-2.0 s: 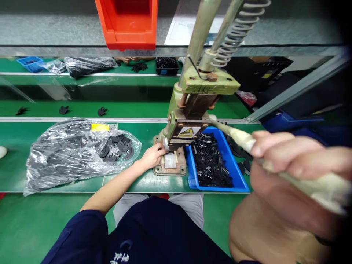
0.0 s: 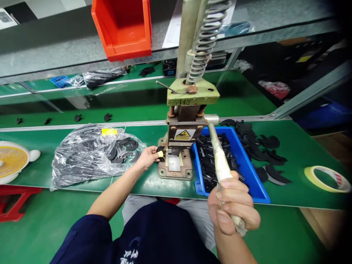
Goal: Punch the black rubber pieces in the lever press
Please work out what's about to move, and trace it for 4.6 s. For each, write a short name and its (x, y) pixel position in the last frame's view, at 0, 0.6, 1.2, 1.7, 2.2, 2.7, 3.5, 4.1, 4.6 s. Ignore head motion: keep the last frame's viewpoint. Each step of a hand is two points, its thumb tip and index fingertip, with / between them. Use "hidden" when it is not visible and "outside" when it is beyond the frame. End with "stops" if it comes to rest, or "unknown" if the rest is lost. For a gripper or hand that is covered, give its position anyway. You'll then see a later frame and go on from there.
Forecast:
curved black rubber piece: (161, 150) (166, 156) stops
left hand: (167, 155)/(160, 152) (172, 153)/(162, 154) (168, 154)/(163, 155) (169, 153)/(163, 153) (145, 147)/(144, 145) (136, 162)/(137, 159) (133, 158)/(133, 157) (137, 162)/(137, 161) (131, 165)/(133, 160)
right hand: (220, 208)/(224, 212) (219, 206)/(224, 213) (217, 207)/(222, 211) (214, 207)/(223, 212) (215, 207)/(223, 211) (217, 208)/(229, 214) (213, 205)/(225, 213) stops

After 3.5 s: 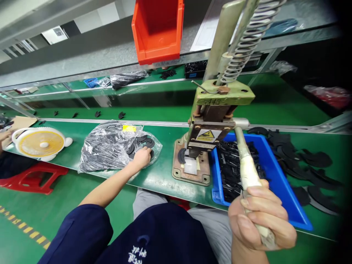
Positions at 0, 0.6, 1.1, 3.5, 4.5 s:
tape-wrapped press lever: (249, 173) (248, 173) (249, 171) (252, 172) outside
curved black rubber piece: (181, 155) (181, 155) (181, 155) (181, 155) (181, 163)
curved black rubber piece: (151, 153) (153, 156) (151, 157) (185, 158) (178, 160)
left hand: (149, 154)/(149, 154) (153, 159)/(153, 158) (147, 161)/(149, 157) (185, 155)/(182, 150) (178, 165)/(177, 161)
right hand: (235, 211)/(250, 223) (237, 210)/(252, 223) (237, 210)/(254, 225) (236, 210)/(247, 220) (187, 170)/(187, 162)

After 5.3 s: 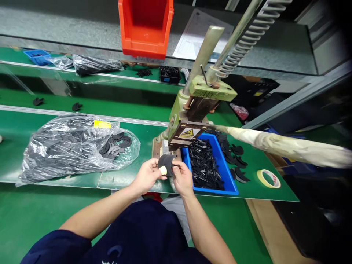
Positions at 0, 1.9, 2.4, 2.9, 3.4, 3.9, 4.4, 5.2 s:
tape-wrapped press lever: (281, 145) (281, 145) (281, 145) (281, 145) (281, 145) (281, 145) (281, 145) (270, 144)
curved black rubber piece: (166, 164) hidden (106, 110) stops
curved black rubber piece: (167, 162) hidden (107, 108) stops
small black plastic clip: hidden hidden hidden (168, 177) (167, 182) (166, 181) (162, 156) hidden

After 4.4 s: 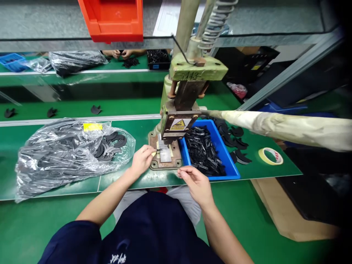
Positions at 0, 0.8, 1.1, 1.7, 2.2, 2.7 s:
tape-wrapped press lever: (275, 125) (272, 125) (231, 143) (211, 151) stops
left hand: (153, 153)/(157, 153) (157, 149)/(163, 147) (156, 149)/(163, 148) (153, 151)/(159, 148) (108, 153)/(108, 152) (117, 141)/(115, 141)
right hand: (181, 173)/(178, 171) outside/(320, 97) (268, 192)/(244, 185) (212, 187)/(211, 192) (212, 188)/(213, 190) (209, 187)/(212, 190)

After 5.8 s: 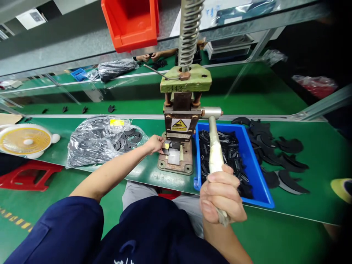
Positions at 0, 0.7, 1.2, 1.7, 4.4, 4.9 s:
tape-wrapped press lever: (216, 156) (222, 160) (227, 161) (227, 162) hidden (217, 157)
curved black rubber piece: hidden hidden hidden (137, 139) (170, 146) (170, 146)
left hand: (170, 145)/(163, 144) (172, 147)/(166, 146) (148, 141)/(149, 140) (137, 140)/(137, 138) (169, 147)/(172, 144) unknown

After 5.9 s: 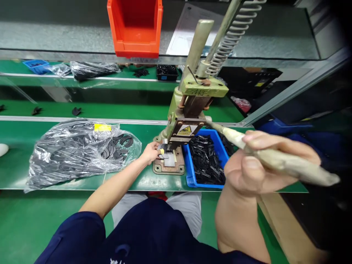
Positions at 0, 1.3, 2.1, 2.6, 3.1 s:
tape-wrapped press lever: (256, 149) (240, 131) stops
curved black rubber piece: (163, 150) (171, 165) (121, 118) (112, 112) (108, 109)
curved black rubber piece: (163, 148) (170, 162) (121, 117) (112, 111) (108, 108)
left hand: (165, 152)/(161, 148) (173, 166)/(168, 163) (121, 118)/(121, 117) (114, 112)/(113, 113) (130, 123)/(129, 117)
right hand: (249, 157)/(287, 143) (177, 163)/(174, 161) (196, 168)/(197, 167) unknown

